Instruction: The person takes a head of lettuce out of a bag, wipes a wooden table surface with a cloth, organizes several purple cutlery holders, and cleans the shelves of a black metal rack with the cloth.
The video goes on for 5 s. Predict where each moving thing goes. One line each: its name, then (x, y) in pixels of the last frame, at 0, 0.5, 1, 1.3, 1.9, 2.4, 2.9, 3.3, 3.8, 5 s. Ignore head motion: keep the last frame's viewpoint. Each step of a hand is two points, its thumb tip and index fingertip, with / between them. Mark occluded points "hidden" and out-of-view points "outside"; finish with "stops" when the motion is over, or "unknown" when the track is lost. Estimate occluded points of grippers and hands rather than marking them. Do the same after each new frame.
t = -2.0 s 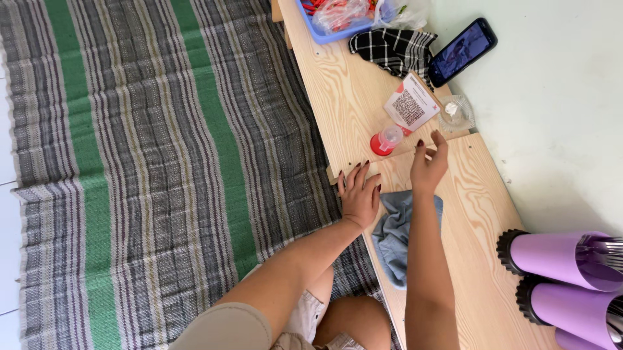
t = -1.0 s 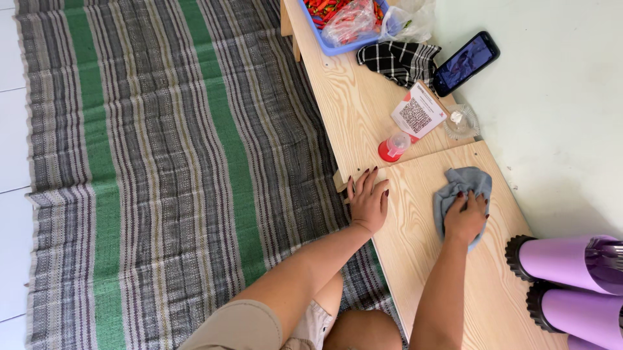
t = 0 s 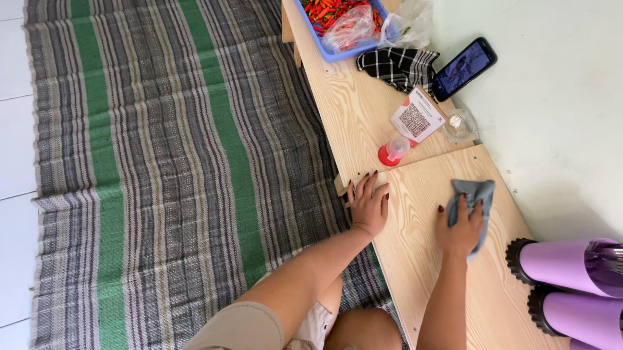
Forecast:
blue-grey cloth: (471, 209) (475, 204) (431, 193) (489, 169) (412, 242) (424, 245) stops
QR code sign: (418, 117) (418, 117) (418, 117) (418, 117) (418, 117) (419, 115) (504, 152) (514, 155) (520, 157) (520, 157)
right hand: (441, 210)/(463, 197) (458, 212)/(474, 198) (433, 214)/(434, 190) (462, 174)/(482, 159) (409, 263)/(403, 243) (412, 144)/(417, 128) (501, 174)/(505, 166) (500, 175)/(512, 166) (447, 175)/(461, 166) (504, 227)/(544, 235)

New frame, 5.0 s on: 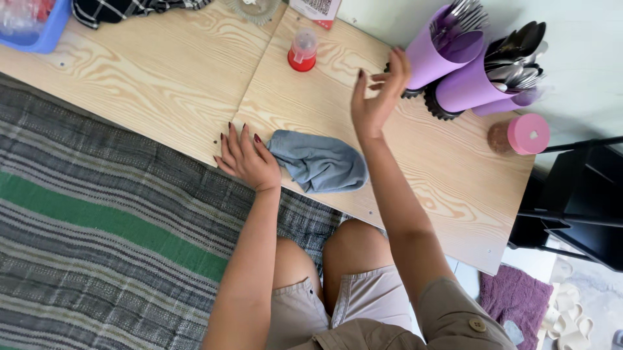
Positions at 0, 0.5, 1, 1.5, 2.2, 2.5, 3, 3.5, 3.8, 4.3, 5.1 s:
blue-grey cloth: (318, 161) (318, 161) (318, 161) (318, 161) (381, 109) (381, 71) (379, 97) (323, 193) (398, 108) (372, 143) (313, 152)
purple cutlery holder with forks: (438, 49) (407, 54) (187, 61) stops
right hand: (364, 71)/(394, 51) (403, 66)/(415, 64) (197, 87)/(199, 76) (240, 136)/(230, 106) (360, 106)/(391, 86) (365, 60)/(382, 43) (388, 93)/(383, 65) (333, 181)/(314, 175) (390, 113)/(391, 87) (391, 146)/(379, 131) (205, 96)/(190, 54)

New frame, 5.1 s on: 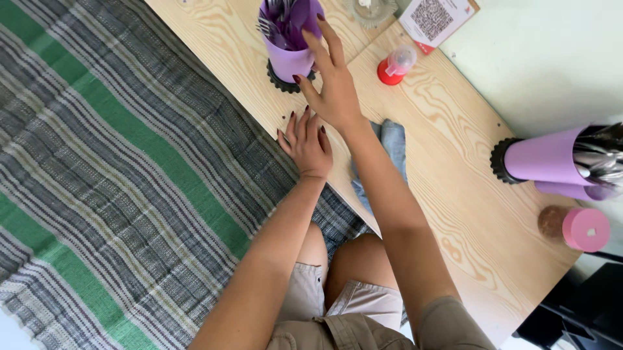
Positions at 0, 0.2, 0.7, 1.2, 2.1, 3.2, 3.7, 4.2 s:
blue-grey cloth: (387, 156) (387, 156) (387, 156) (387, 156) (412, 170) (459, 160) (452, 153) (366, 127)
purple cutlery holder with forks: (290, 41) (291, 44) (386, 77) (480, 80) (468, 78) stops
right hand: (302, 77)/(310, 37) (290, 78)/(306, 60) (372, 102)/(398, 105) (465, 93)/(488, 102) (381, 172)/(378, 154) (435, 163)/(459, 149) (433, 152)/(459, 138) (342, 139)/(352, 111)

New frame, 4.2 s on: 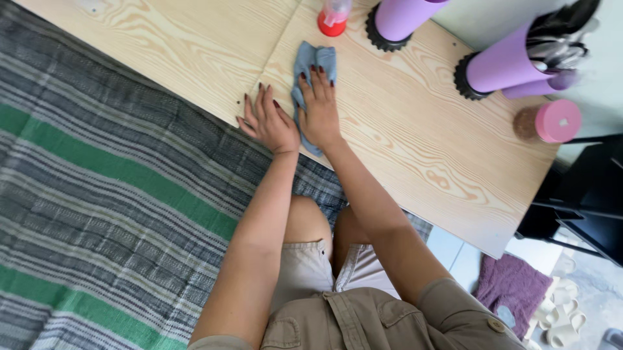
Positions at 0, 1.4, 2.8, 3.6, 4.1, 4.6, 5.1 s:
blue-grey cloth: (314, 87) (468, 160) (420, 95) (460, 79) (416, 105) (487, 178) (426, 137)
purple cutlery holder with spoons: (513, 60) (521, 57) (378, 74) stops
left hand: (275, 105)/(269, 88) (514, 82)/(500, 33) (371, 114)/(351, 71) (367, 114)/(352, 75) (368, 115)/(351, 77) (365, 117)/(349, 76) (363, 112)/(349, 73)
right hand: (301, 107)/(301, 75) (457, 159)/(475, 146) (408, 103)/(417, 78) (454, 83)/(469, 63) (398, 110)/(413, 84) (478, 184)/(496, 167) (412, 141)/(421, 119)

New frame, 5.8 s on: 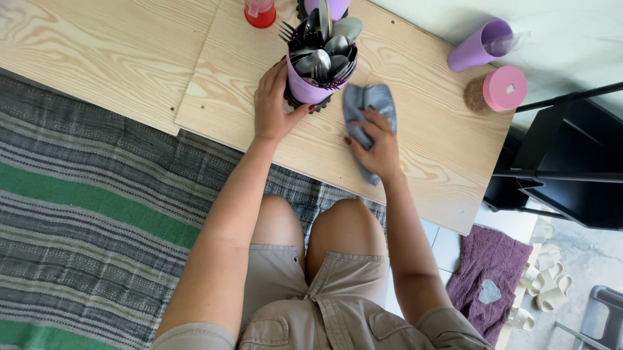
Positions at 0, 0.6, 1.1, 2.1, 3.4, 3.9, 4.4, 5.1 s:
blue-grey cloth: (370, 122) (350, 141) stops
purple cutlery holder with spoons: (318, 68) (342, 60) (390, 14) (383, 9) stops
small purple cup: (481, 46) (481, 46) (481, 46) (481, 46) (482, 42) (415, 44) (292, 50) (245, 62)
left hand: (312, 105)/(289, 63) (316, 113)/(298, 69) (306, 102)/(298, 106) (300, 95)/(298, 94) (307, 111)/(312, 98) (314, 122)/(311, 98) (304, 115)/(306, 101) (305, 113)/(305, 92)
right hand: (358, 141)/(362, 122) (324, 92)/(362, 64) (369, 48)/(422, 21) (364, 99)/(396, 67) (444, 63)/(457, 48) (401, 66)/(408, 56) (295, 94)/(293, 80) (265, 97)/(268, 87)

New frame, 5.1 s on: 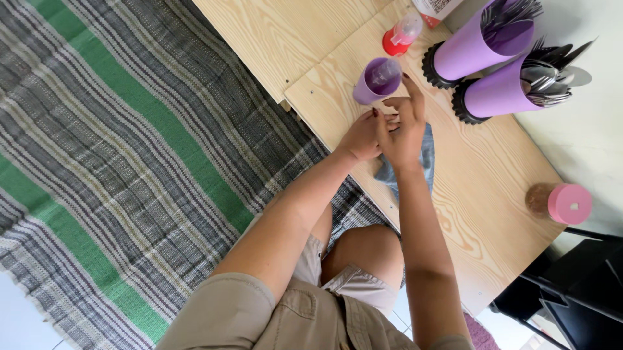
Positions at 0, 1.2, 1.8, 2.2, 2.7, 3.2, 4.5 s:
blue-grey cloth: (414, 160) (504, 147) (488, 193) (467, 214) (467, 214) (467, 214) hidden
jar with pink lid: (559, 202) (559, 202) (559, 202) (559, 202) (539, 185) (462, 126) (290, 155)
left hand: (392, 140)/(401, 124) (393, 139)/(399, 131) (397, 142)/(399, 131) (399, 141)/(400, 131) (394, 141)/(397, 126) (395, 138)/(398, 120) (279, 115)/(300, 126)
right hand: (382, 112)/(391, 106) (485, 139)/(504, 133) (469, 191)/(491, 185) (524, 208)/(573, 224) (530, 180)/(563, 188) (456, 132)/(493, 128) (293, 185)/(288, 144)

